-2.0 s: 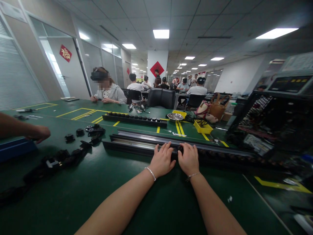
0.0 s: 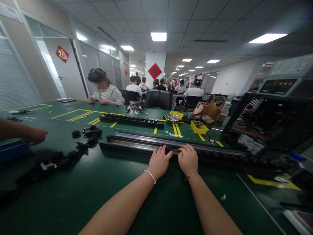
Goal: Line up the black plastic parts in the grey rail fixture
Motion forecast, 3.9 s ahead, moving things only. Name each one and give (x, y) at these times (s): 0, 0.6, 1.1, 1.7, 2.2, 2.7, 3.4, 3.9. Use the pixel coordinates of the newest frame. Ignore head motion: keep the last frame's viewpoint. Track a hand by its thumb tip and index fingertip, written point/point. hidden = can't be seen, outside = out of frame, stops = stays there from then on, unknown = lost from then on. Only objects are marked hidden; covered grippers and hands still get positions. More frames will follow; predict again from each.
black plastic socket module: (168, 149) (164, 149) (164, 149) (162, 148) (161, 148) (159, 148) (158, 147) (155, 147)
left hand: (168, 159)/(172, 152) (164, 158)/(167, 151) (164, 158)/(166, 152) (162, 157)/(164, 152) (162, 158)/(166, 148) (161, 156)/(164, 149) (159, 157)/(164, 149) (156, 157)/(161, 148)
right hand: (182, 152)/(178, 151) (182, 152)/(178, 151) (175, 153)/(171, 148) (172, 157)/(169, 152) (171, 156)/(170, 155) stops

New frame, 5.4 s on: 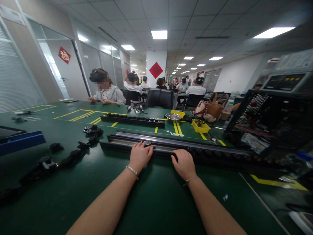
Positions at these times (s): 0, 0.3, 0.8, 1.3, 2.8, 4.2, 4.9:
black plastic socket module: (148, 144) (145, 144) (144, 143) (142, 144) (137, 142) (131, 142) (129, 141)
left hand: (152, 148)/(153, 146) (150, 148)/(151, 146) (148, 147)/(149, 146) (146, 146)/(147, 146) (140, 144)/(142, 144) (135, 143)/(136, 143) (132, 142)/(134, 143)

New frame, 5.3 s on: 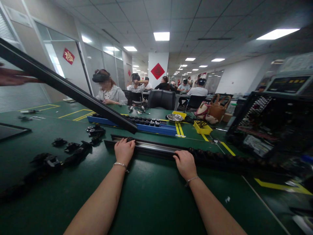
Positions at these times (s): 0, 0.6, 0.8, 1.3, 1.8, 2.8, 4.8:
black plastic socket module: (130, 141) (123, 139) (122, 139) (119, 138) (117, 138) (110, 137) (92, 138)
left hand: (132, 142)/(134, 142) (126, 141)/(128, 140) (125, 141)/(127, 139) (122, 139)/(123, 138) (120, 139)/(122, 138) (113, 138)/(115, 137) (97, 139)/(98, 137)

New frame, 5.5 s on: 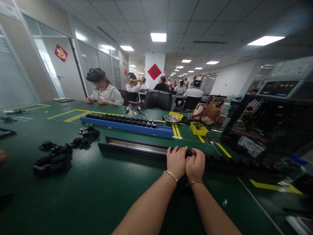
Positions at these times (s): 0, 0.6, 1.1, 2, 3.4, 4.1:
black plastic socket module: (189, 154) (189, 154) (188, 154) (177, 152) (168, 150) (165, 150)
left hand: (188, 157)/(188, 149) (190, 154)/(188, 152) (187, 154)/(186, 152) (179, 153)/(178, 145) (176, 158)/(173, 152) (169, 154)/(170, 150)
right hand: (194, 157)/(191, 150) (195, 156)/(192, 150) (192, 156)/(189, 152) (185, 156)/(181, 152) (182, 156)/(180, 158) (181, 156)/(180, 159)

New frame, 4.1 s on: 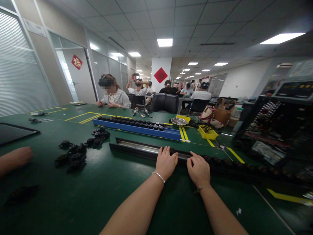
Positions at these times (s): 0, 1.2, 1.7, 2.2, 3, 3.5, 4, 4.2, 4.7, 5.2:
black plastic socket module: (173, 152) (164, 150) (162, 149) (158, 148) (152, 146) (148, 145) (146, 145) (146, 145) (142, 144) (140, 144)
left hand: (177, 157)/(178, 153) (168, 154)/(170, 151) (166, 154)/(168, 150) (162, 152)/(164, 149) (155, 149)/(157, 147) (153, 149)/(154, 147) (149, 148)/(151, 146) (149, 147)/(150, 146) (147, 146)/(148, 146) (144, 145)/(145, 145)
right hand: (190, 159)/(188, 162) (185, 159)/(188, 163) (183, 160)/(187, 162) stops

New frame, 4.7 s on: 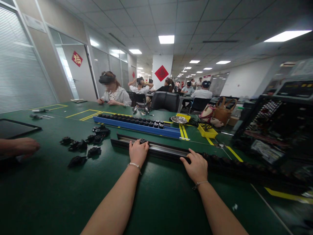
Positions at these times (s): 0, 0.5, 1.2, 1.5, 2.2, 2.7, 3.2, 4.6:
black plastic socket module: (142, 142) (140, 141) (135, 141) (133, 140) (127, 139) (125, 138) (117, 136) (101, 139)
left hand: (147, 143)/(148, 143) (144, 143)/(145, 142) (142, 143)/(141, 139) (140, 142)/(140, 139) (133, 141)/(133, 137) (131, 139)/(130, 137) (123, 138)/(123, 135) (107, 136)/(103, 138)

